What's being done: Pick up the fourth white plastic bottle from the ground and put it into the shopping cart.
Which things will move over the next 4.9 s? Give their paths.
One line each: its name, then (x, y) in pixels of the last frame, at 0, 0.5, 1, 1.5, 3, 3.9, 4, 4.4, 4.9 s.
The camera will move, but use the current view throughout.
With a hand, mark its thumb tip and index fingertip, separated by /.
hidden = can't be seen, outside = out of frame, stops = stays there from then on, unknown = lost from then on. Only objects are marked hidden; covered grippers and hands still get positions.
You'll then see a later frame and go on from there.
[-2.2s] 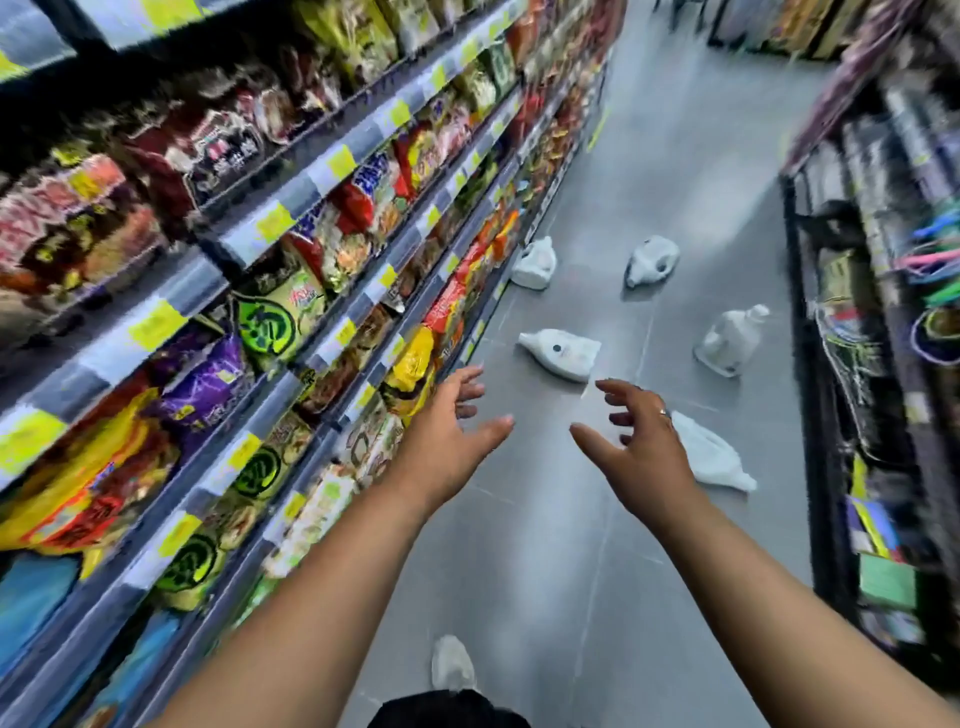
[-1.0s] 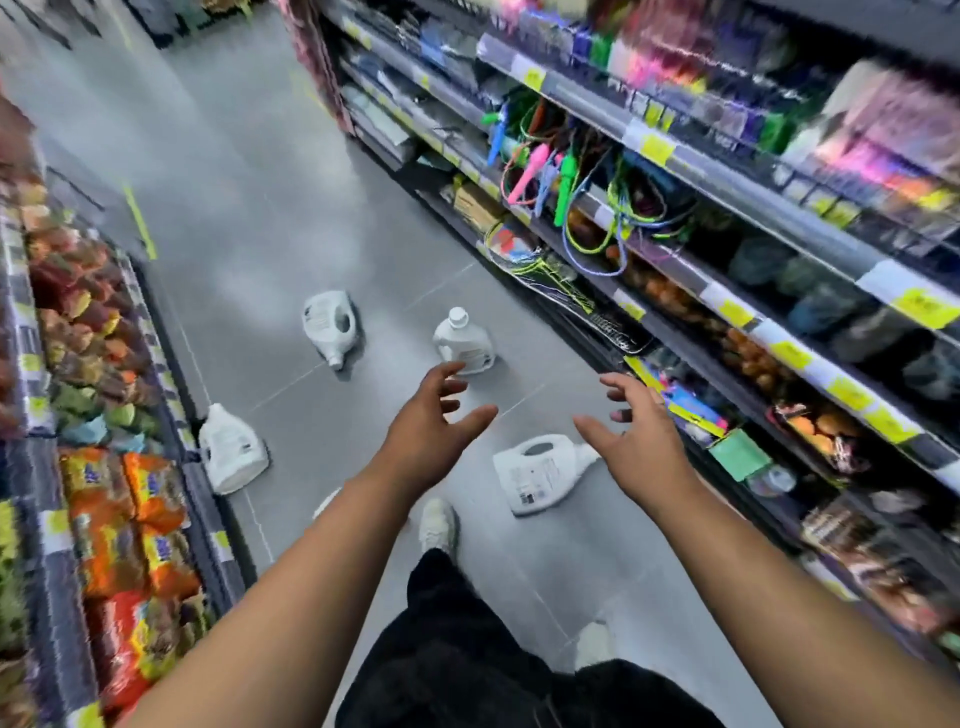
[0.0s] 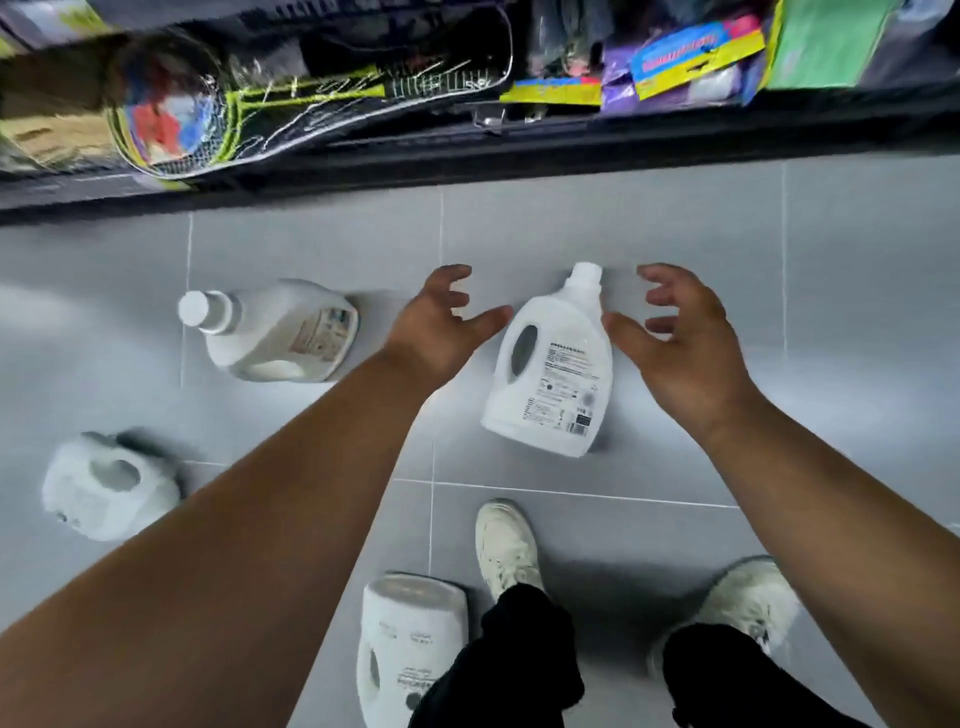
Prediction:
white plastic detergent bottle: (550, 369) (550, 369) (549, 377) (571, 352) hidden hidden hidden hidden hidden
left hand: (509, 305)/(472, 269) (546, 335)/(516, 304) (567, 325)/(539, 294) (582, 288)/(555, 261) unknown
right hand: (608, 316)/(636, 272) (581, 348)/(611, 317) (562, 357)/(594, 325) (581, 332)/(618, 285) unknown

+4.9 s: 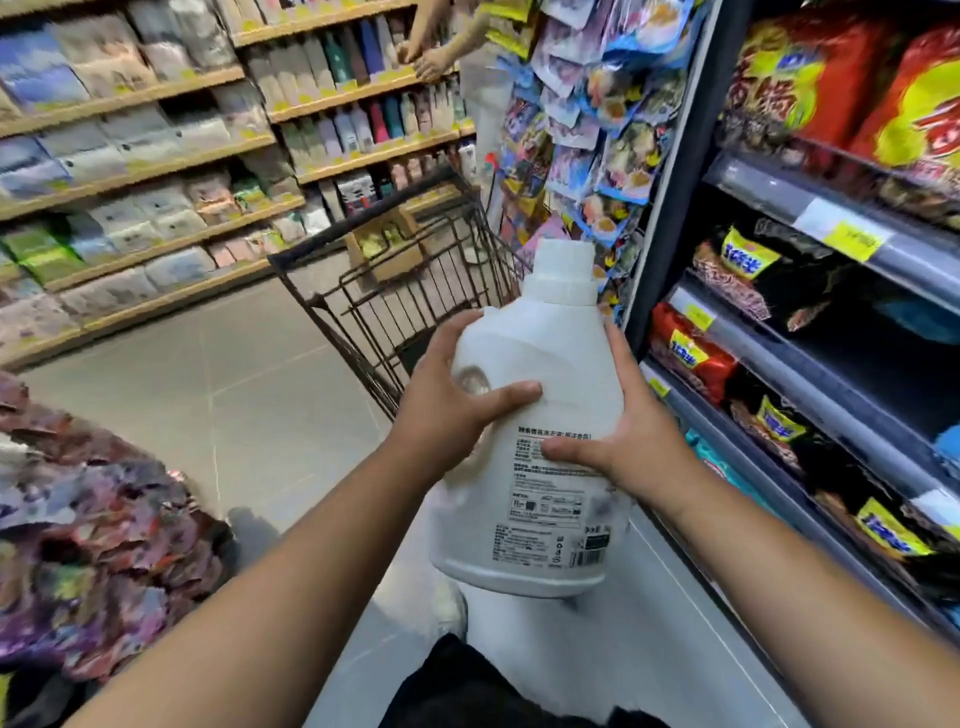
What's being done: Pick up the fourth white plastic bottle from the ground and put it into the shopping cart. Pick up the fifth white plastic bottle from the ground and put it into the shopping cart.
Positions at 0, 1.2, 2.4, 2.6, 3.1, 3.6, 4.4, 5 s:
white plastic detergent bottle: (530, 435) (507, 359) (510, 438) (505, 444) (496, 428) (461, 398) (450, 403) hidden
left hand: (541, 384)/(489, 308) (494, 390)/(507, 336) (488, 464)/(513, 428) (485, 465)/(511, 434) (472, 446)/(497, 418) (452, 412)/(469, 385) (516, 424)/(545, 369) outside
right hand: (530, 443)/(591, 314) (492, 404)/(558, 361) (520, 453)/(551, 444) (519, 463)/(545, 452) (505, 434)/(536, 423) (467, 409)/(493, 397) (556, 443)/(608, 419) unknown

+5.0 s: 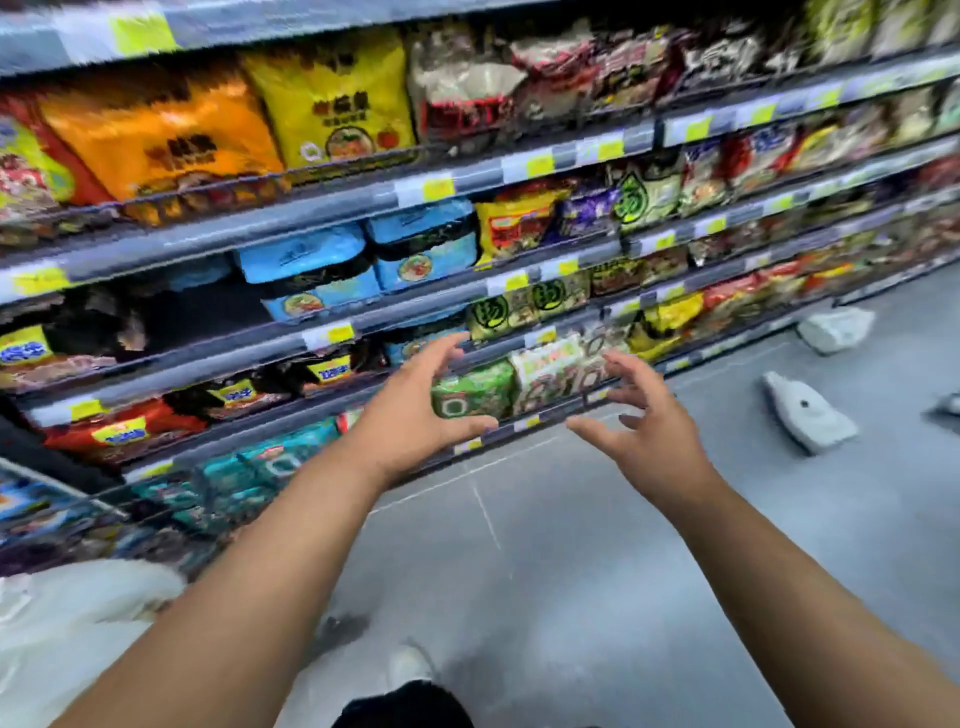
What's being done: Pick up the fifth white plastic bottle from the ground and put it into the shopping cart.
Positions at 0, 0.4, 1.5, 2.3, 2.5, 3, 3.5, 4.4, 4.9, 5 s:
white plastic detergent bottle: (810, 414) (810, 414) (810, 414) (810, 414) (810, 414) (810, 414) (815, 421) (902, 354) outside outside
left hand: (511, 423)/(487, 333) (782, 338)/(771, 259) outside outside (957, 267)/(942, 257) (843, 355)/(828, 343) (825, 396)/(796, 380) (912, 339)/(904, 307) outside outside
right hand: (581, 416)/(612, 351) (844, 358)/(915, 306) outside outside outside (885, 367)/(900, 364) (821, 401)/(828, 397) (925, 342)/(927, 346) outside outside

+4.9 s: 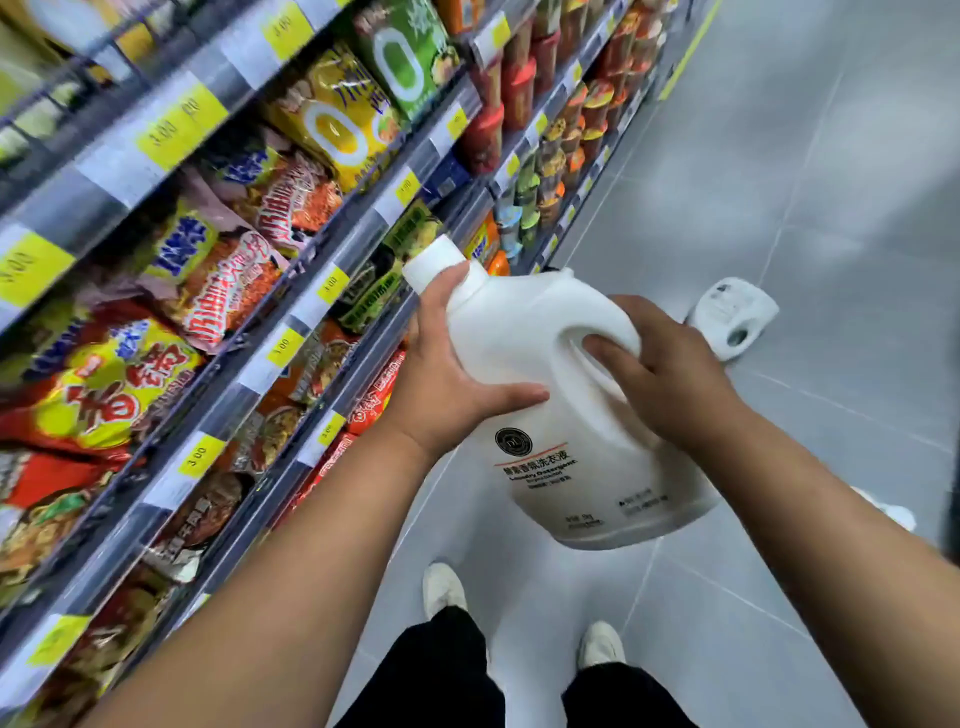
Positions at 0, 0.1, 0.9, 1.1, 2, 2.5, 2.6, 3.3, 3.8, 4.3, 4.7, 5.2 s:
left hand: (546, 392)/(465, 262) (550, 402)/(440, 249) unknown

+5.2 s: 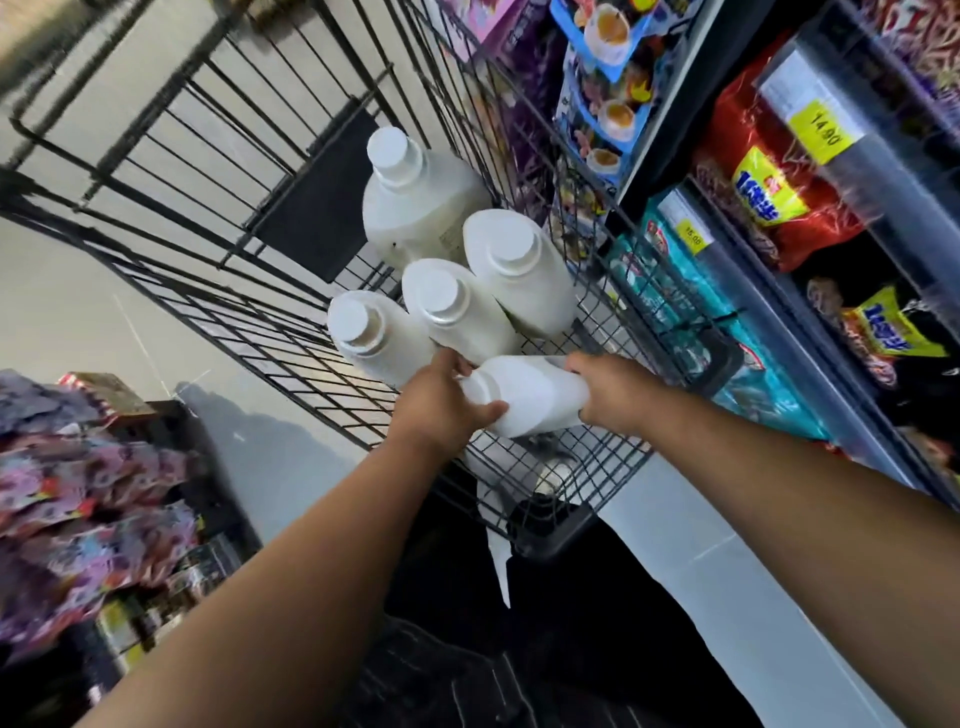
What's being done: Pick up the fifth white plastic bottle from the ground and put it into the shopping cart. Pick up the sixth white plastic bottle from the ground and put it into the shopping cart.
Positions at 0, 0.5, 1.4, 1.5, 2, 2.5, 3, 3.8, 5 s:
white plastic detergent bottle: (528, 395) (553, 372) (546, 410) stops
left hand: (503, 406)/(464, 377) (537, 377)/(512, 337) (648, 530)/(724, 423) (708, 652)/(824, 548) outside unknown
right hand: (585, 407)/(554, 361) (584, 396)/(590, 331) (710, 629)/(852, 631) outside outside unknown

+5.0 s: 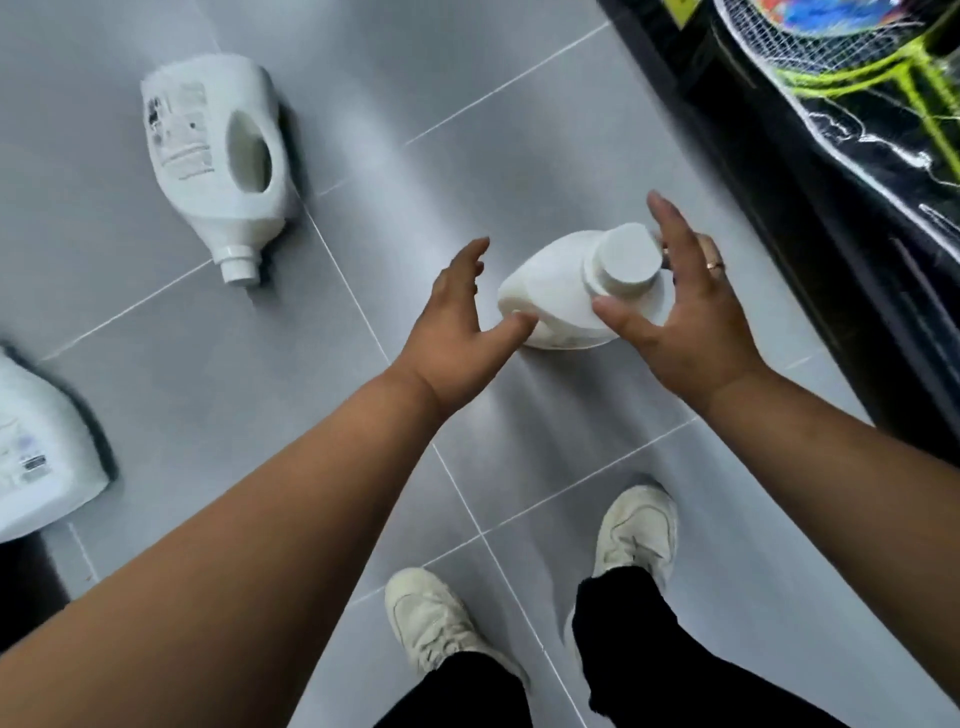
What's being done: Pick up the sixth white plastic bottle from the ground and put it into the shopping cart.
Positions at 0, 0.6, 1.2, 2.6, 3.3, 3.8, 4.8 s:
left hand: (540, 312)/(490, 237) (599, 308)/(535, 254) (700, 318)/(578, 177) unknown
right hand: (599, 301)/(656, 193) (590, 246)/(625, 171) (737, 134)/(768, 108) unknown

